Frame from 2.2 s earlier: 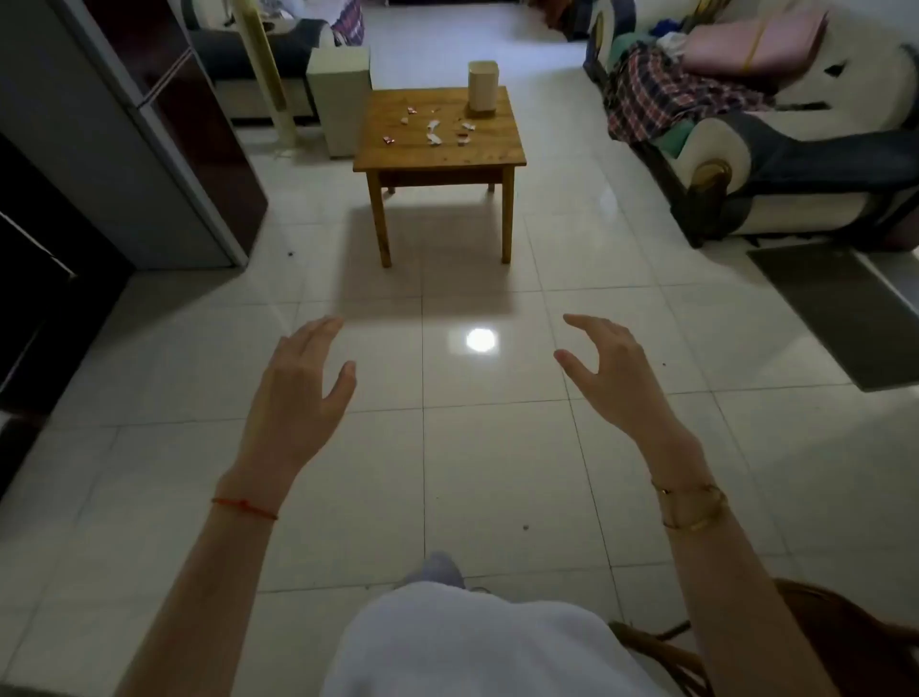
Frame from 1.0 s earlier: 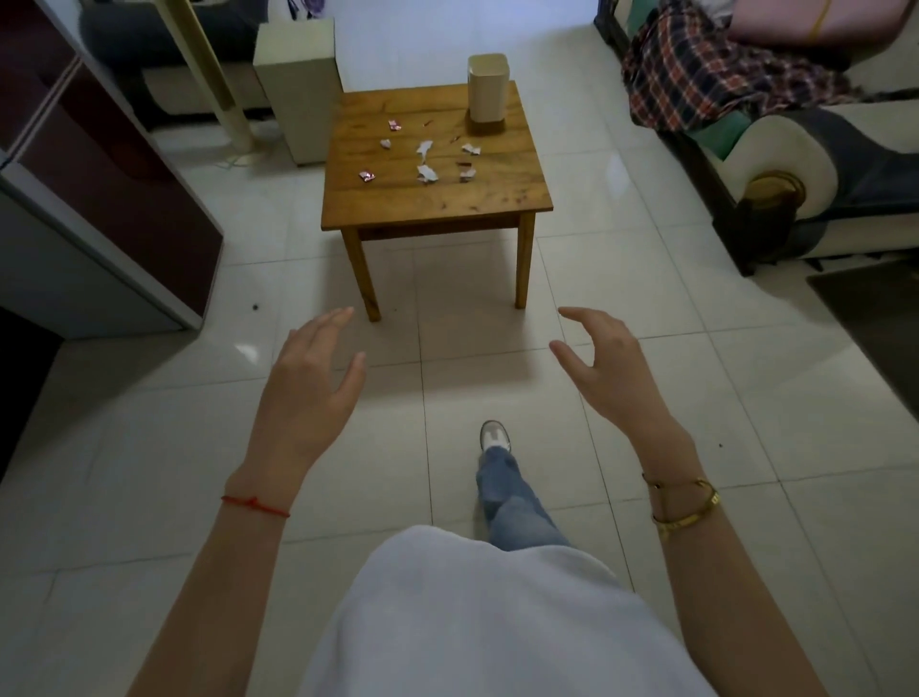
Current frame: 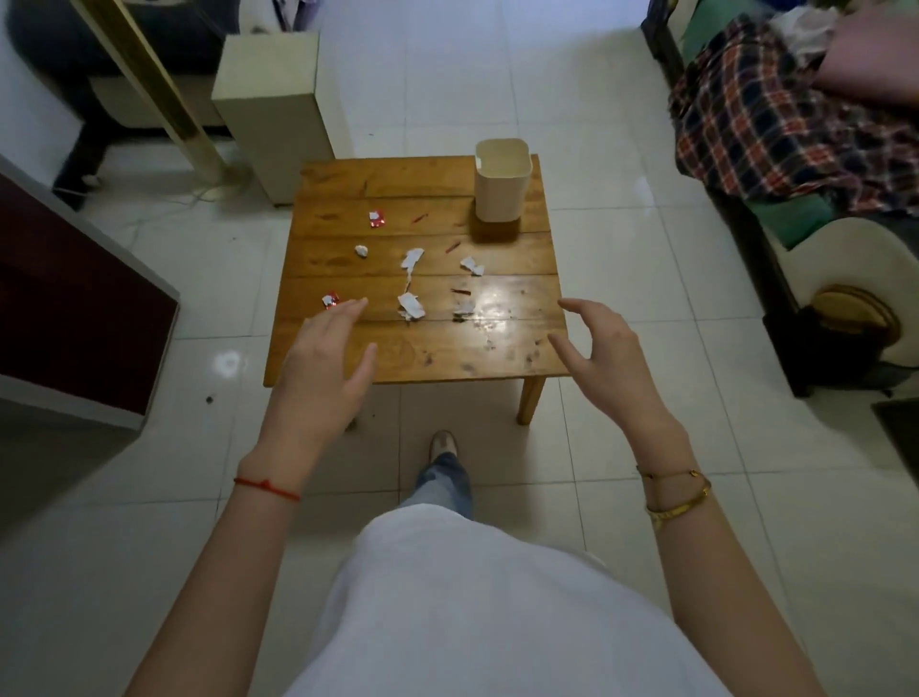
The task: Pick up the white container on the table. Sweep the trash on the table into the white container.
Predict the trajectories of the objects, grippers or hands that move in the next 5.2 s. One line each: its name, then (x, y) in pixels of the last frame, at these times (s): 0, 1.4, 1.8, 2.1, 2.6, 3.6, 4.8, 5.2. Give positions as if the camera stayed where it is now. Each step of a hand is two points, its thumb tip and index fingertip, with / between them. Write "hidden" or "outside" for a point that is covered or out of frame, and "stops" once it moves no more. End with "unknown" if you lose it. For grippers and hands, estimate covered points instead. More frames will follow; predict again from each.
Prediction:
white plastic container: (501, 180) (501, 180) (498, 180) (477, 188) (422, 274) (410, 422) (423, 413) (405, 419)
left hand: (374, 346)/(365, 298) (485, 165)/(468, 168) (476, 171)/(483, 179) (455, 178)/(458, 182) (389, 268)/(388, 269) (375, 428)/(380, 427) (392, 412)/(394, 411) (387, 415)/(388, 415)
right hand: (553, 333)/(561, 302) (537, 185)/(542, 177) (535, 199)/(539, 193) (534, 205)/(537, 197) (490, 257)/(494, 245) (448, 321)/(456, 298) (431, 308)/(439, 287) (407, 398)/(399, 377)

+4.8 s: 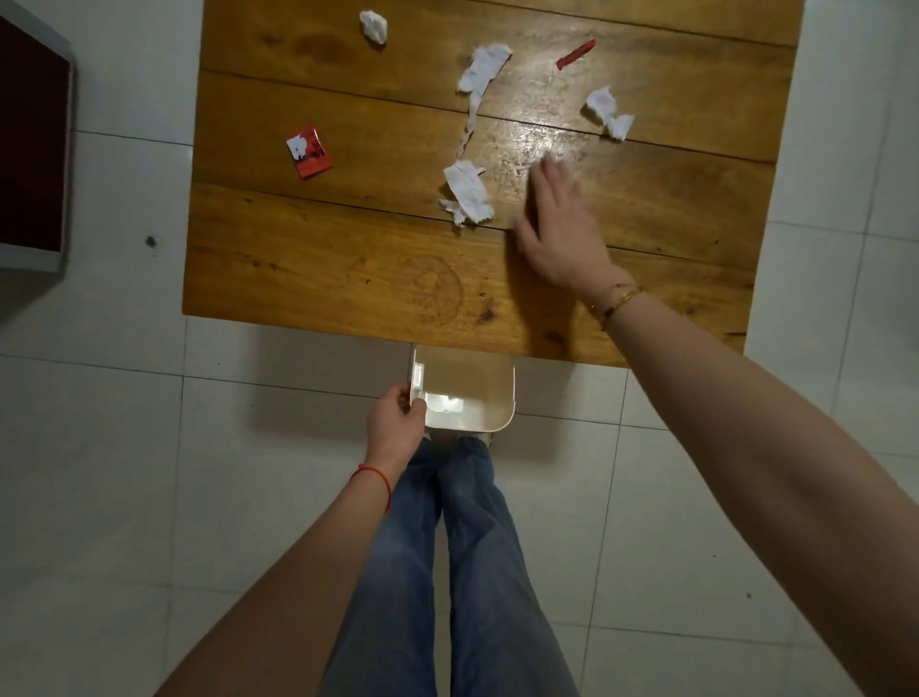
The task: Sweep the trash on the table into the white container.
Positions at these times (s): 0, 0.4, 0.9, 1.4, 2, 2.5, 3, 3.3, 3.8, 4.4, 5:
white plastic container: (464, 391) (433, 397) (432, 389) (375, 397) (326, 366) (309, 384) (321, 449) (439, 537) outside outside outside
large crumpled white tissue: (467, 193) (467, 193) (445, 204) (375, 397) hidden hidden hidden hidden hidden hidden hidden
red and white candy wrapper: (307, 151) (307, 151) (307, 151) (307, 151) (300, 146) (310, 384) (710, 223) stops
left hand: (414, 400)/(418, 392) (407, 405)/(408, 396) (385, 406)/(387, 395) (349, 409)/(351, 402) (283, 378)/(290, 369) (277, 402)/(286, 398) (250, 463)/(262, 438) (358, 510)/(359, 482) outside outside outside
right hand: (516, 212)/(539, 163) (445, 401)/(435, 349) (442, 230)/(453, 182) (381, 408)/(365, 362) (293, 201)/(296, 150) (313, 402)/(316, 362) (412, 486)/(443, 430) (586, 610)/(627, 547) outside outside outside

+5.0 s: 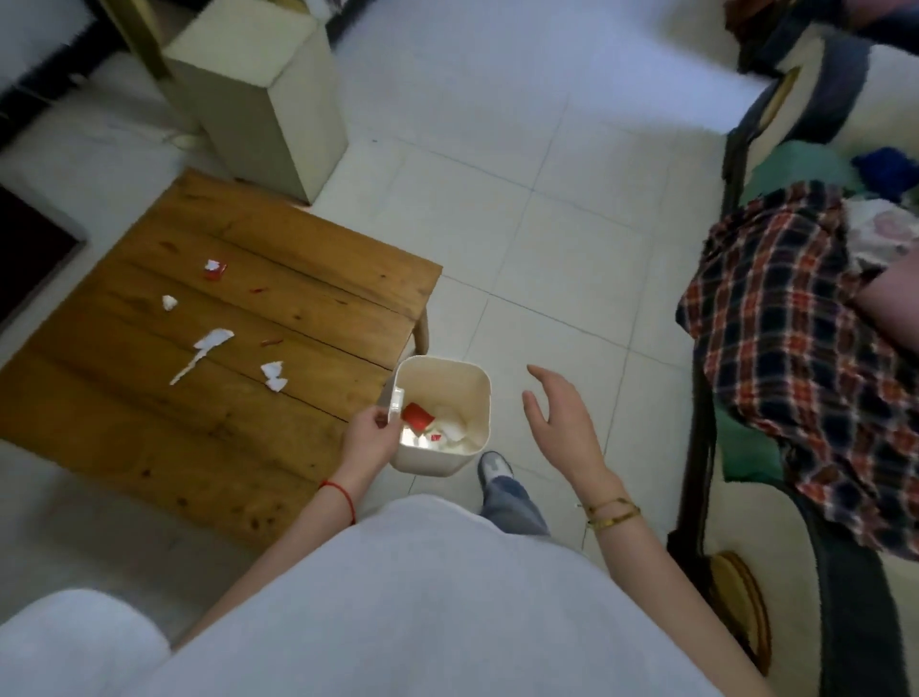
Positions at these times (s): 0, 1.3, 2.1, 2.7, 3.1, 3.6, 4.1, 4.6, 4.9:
white plastic container: (439, 414) (395, 420) (393, 417) (392, 414) (394, 411) (401, 415) (397, 387) (428, 282) (461, 191)
thin red wrapper strip: (271, 342) (271, 342) (271, 342) (271, 342) (292, 391) (308, 205) stops
left hand: (399, 415)/(397, 414) (390, 454)/(387, 454) (387, 445)/(384, 444) (385, 442)/(383, 441) (388, 438)/(385, 437) (399, 438)/(403, 440) (396, 420)/(390, 422) (411, 304)/(406, 310) (447, 208)/(436, 216)
right hand: (528, 393)/(532, 367) (330, 341)/(311, 332) (303, 383)/(275, 376) (301, 353)/(277, 341) (313, 384)/(285, 378) (398, 390)/(375, 386) (410, 344)/(391, 336) (471, 244)/(457, 232) (508, 157)/(495, 147)

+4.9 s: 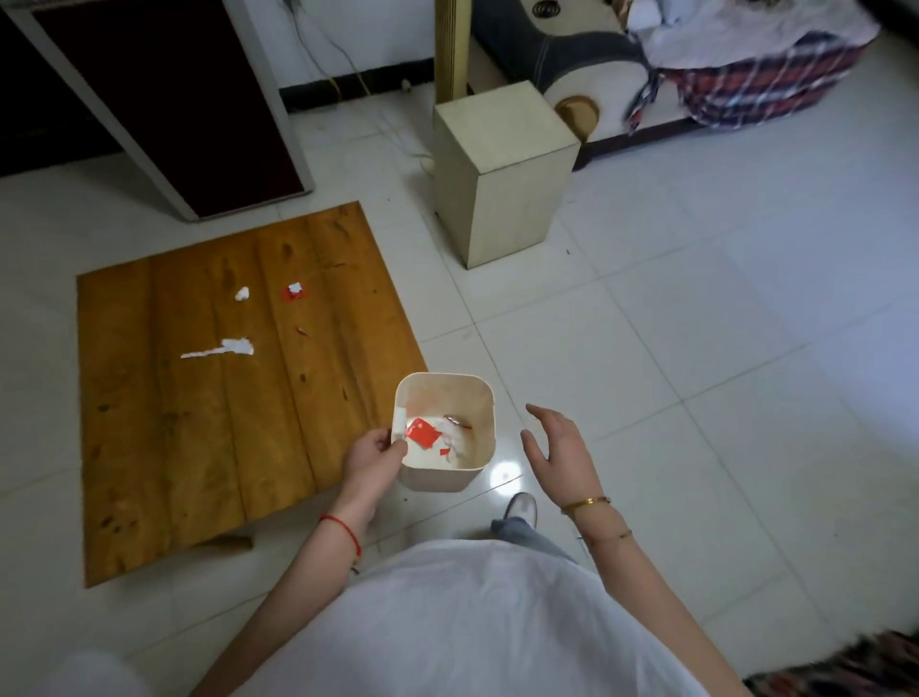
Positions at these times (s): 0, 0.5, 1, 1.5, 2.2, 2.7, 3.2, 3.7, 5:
white plastic container: (444, 428) (537, 337) (493, 233) (431, 194) (421, 228) (415, 267) (412, 278) (412, 281) (413, 217)
red and white candy wrapper: (294, 290) (294, 290) (294, 290) (294, 290) (294, 290) (288, 290) (347, 309) (307, 336) (307, 336)
left hand: (402, 439)/(399, 431) (504, 350)/(505, 347) (473, 247)/(470, 253) (427, 209)/(429, 223) (433, 240)/(434, 248) (426, 277)/(428, 284) (422, 287)/(423, 294) (420, 292)/(421, 299) (430, 228)/(428, 239)
right hand: (527, 434)/(530, 409) (616, 330)/(611, 313) (546, 201)/(538, 192) (441, 142)/(427, 141) (347, 199)/(329, 205) (313, 268)/(287, 272) (369, 276)/(353, 291) (321, 301)/(297, 311) (406, 190)/(391, 194)

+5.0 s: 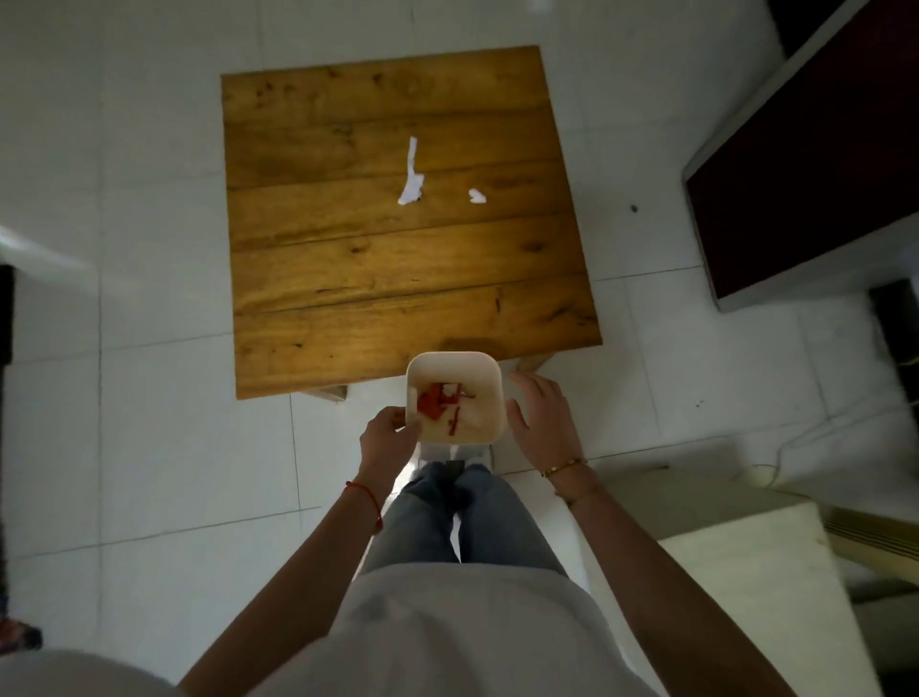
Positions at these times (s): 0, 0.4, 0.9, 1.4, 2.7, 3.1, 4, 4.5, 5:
white plastic container: (455, 401) (513, 378) (690, 294) (790, 207) (653, 79) (629, 130) (588, 177) (594, 183) (582, 173)
long white paper strip: (412, 181) (412, 181) (412, 181) (412, 181) (412, 181) (412, 181) (412, 181) (412, 181) (426, 162)
small white paper ball: (477, 195) (477, 195) (477, 195) (477, 195) (477, 195) (477, 195) (476, 201) (528, 191) (578, 181)
left hand: (419, 422)/(418, 417) (468, 396)/(472, 395) (643, 305)/(647, 300) (755, 226)/(748, 224) (673, 106)/(670, 102) (652, 148)/(645, 153) (606, 196)/(597, 204) (606, 190)/(598, 195) (600, 190)/(593, 195)
right hand: (512, 402)/(513, 378) (597, 402)/(603, 379) (780, 327)/(777, 307) (899, 204)/(883, 188) (618, 19)/(592, 27) (545, 98)/(521, 108) (501, 186)/(475, 194) (601, 157)/(582, 181) (441, 165)/(412, 167)

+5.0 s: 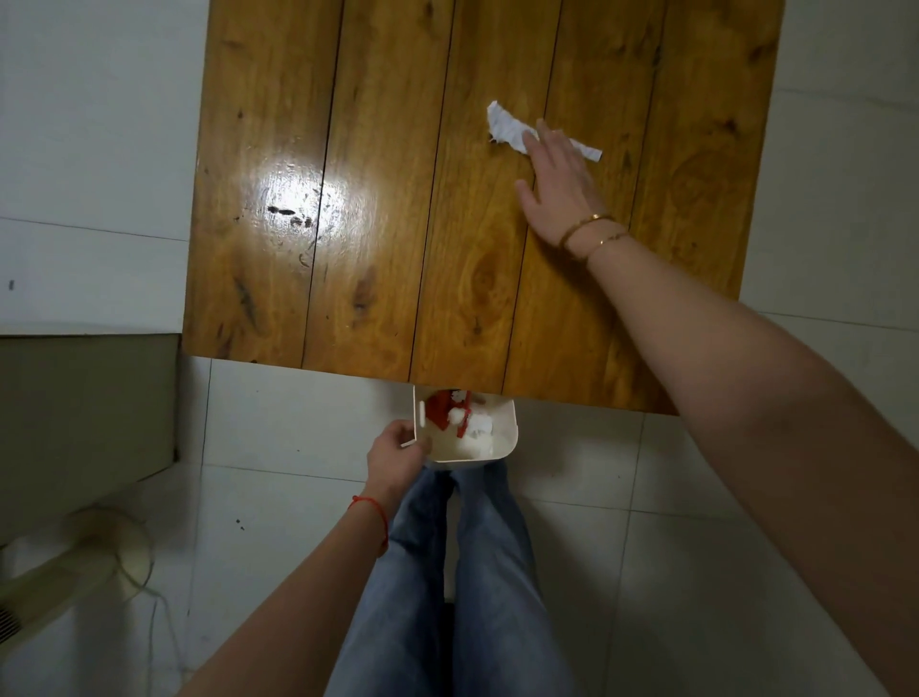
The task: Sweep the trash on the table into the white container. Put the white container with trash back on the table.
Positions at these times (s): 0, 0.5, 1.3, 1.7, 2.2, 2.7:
white plastic container: (465, 425) (463, 430) (469, 475) (515, 458) (474, 215) (429, 86)
long white paper strip: (514, 131) (448, 332) outside stops
left hand: (425, 441)/(425, 430) (425, 442)/(425, 434) (422, 516)/(418, 502) (449, 497)/(444, 468) (395, 239)/(400, 232) (359, 110)/(370, 106)
right hand: (522, 180)/(532, 132) (465, 375)/(455, 332) (526, 481)/(530, 450) (579, 480)/(567, 493) (555, 239)/(539, 247) (491, 110)/(490, 112)

